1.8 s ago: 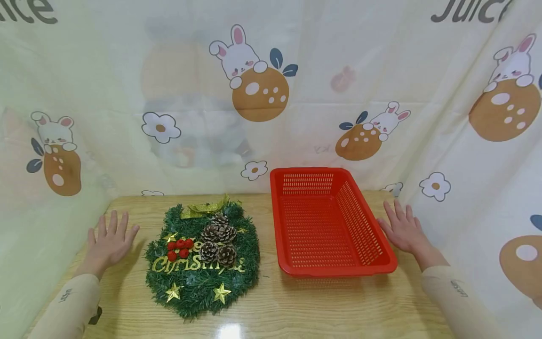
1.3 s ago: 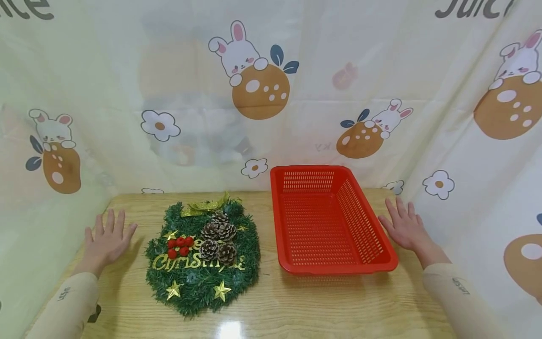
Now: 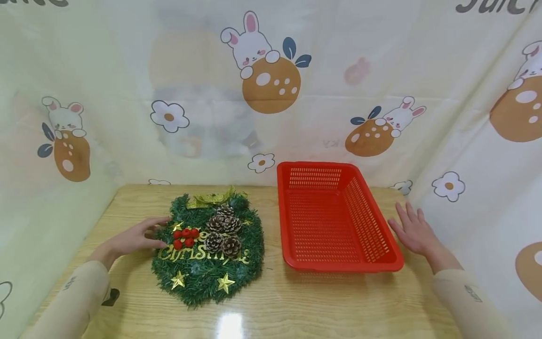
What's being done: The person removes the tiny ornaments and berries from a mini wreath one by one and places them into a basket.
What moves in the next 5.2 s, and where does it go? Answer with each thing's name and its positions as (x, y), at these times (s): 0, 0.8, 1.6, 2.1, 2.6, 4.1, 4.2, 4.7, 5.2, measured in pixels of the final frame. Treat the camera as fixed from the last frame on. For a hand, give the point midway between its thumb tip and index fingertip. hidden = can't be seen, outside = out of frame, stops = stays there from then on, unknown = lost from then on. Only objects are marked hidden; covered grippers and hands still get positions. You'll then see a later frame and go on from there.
right hand: (397, 209) (408, 190) (368, 180) (341, 185) (305, 200) (242, 232) (241, 235) (240, 240) (239, 241)

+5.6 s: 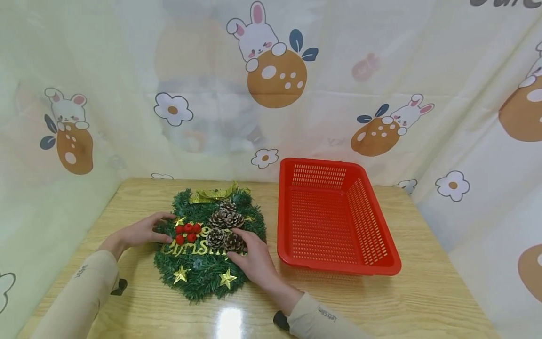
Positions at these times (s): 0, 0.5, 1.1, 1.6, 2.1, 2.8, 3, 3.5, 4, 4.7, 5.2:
small white-tipped pine cone: (235, 242) (235, 241) (234, 237) (236, 224) (265, 183) (295, 168) (297, 166) (303, 169) (306, 177) (301, 190) (299, 194)
right hand: (241, 237) (240, 237) (238, 233) (241, 218) (270, 181) (300, 166) (302, 164) (310, 167) (310, 177) (306, 190) (304, 193)

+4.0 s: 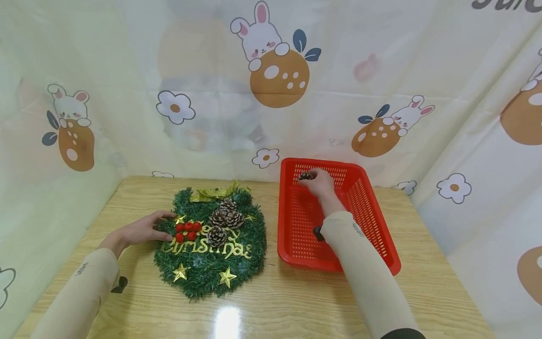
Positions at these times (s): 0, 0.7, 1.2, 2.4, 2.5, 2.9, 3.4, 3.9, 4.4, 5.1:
small white-tipped pine cone: (307, 177) (302, 190) (299, 193) (299, 195) stops
right hand: (311, 178) (307, 190) (304, 193) (306, 195) (306, 195) (307, 193) (311, 182) (302, 174) (281, 176) (250, 190)

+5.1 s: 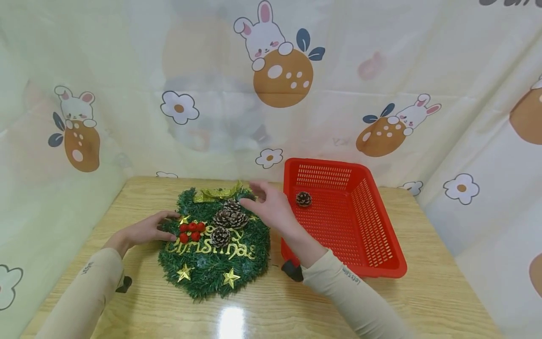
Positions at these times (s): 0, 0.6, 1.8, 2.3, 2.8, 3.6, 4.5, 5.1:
small white-tipped pine cone: (220, 236) (220, 236) (220, 236) (220, 236) (221, 236) (221, 236) (215, 225) (224, 201)
right hand: (254, 190) (233, 209) (232, 229) (230, 231) (229, 232) (230, 232) (225, 221) (234, 199)

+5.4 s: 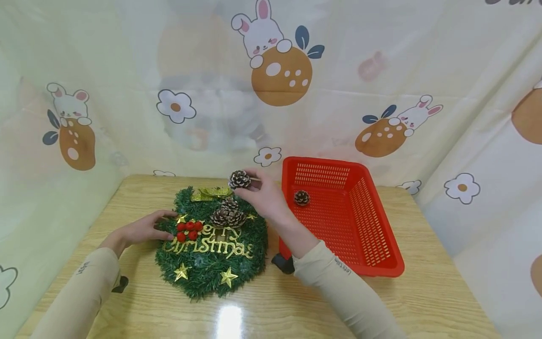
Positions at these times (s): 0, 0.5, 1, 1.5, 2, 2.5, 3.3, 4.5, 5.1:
small white-tipped pine cone: (240, 181) (271, 164) (297, 165) (315, 177) (318, 190) (319, 197) (319, 200) hidden (319, 201)
right hand: (248, 181) (279, 165) (305, 165) (324, 176) (326, 190) (326, 198) (327, 194) (298, 171) (266, 177)

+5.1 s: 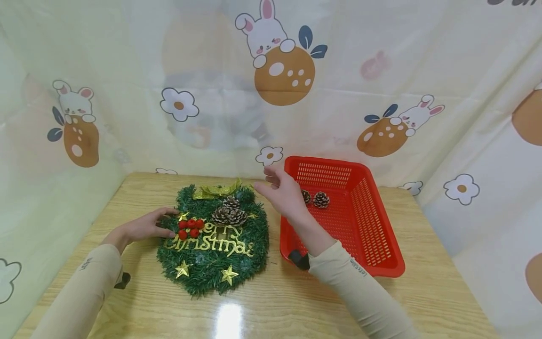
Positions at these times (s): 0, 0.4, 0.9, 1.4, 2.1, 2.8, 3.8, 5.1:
right hand: (268, 176) (250, 181) (242, 191) (242, 201) (249, 209) (246, 212) (247, 214) (240, 203)

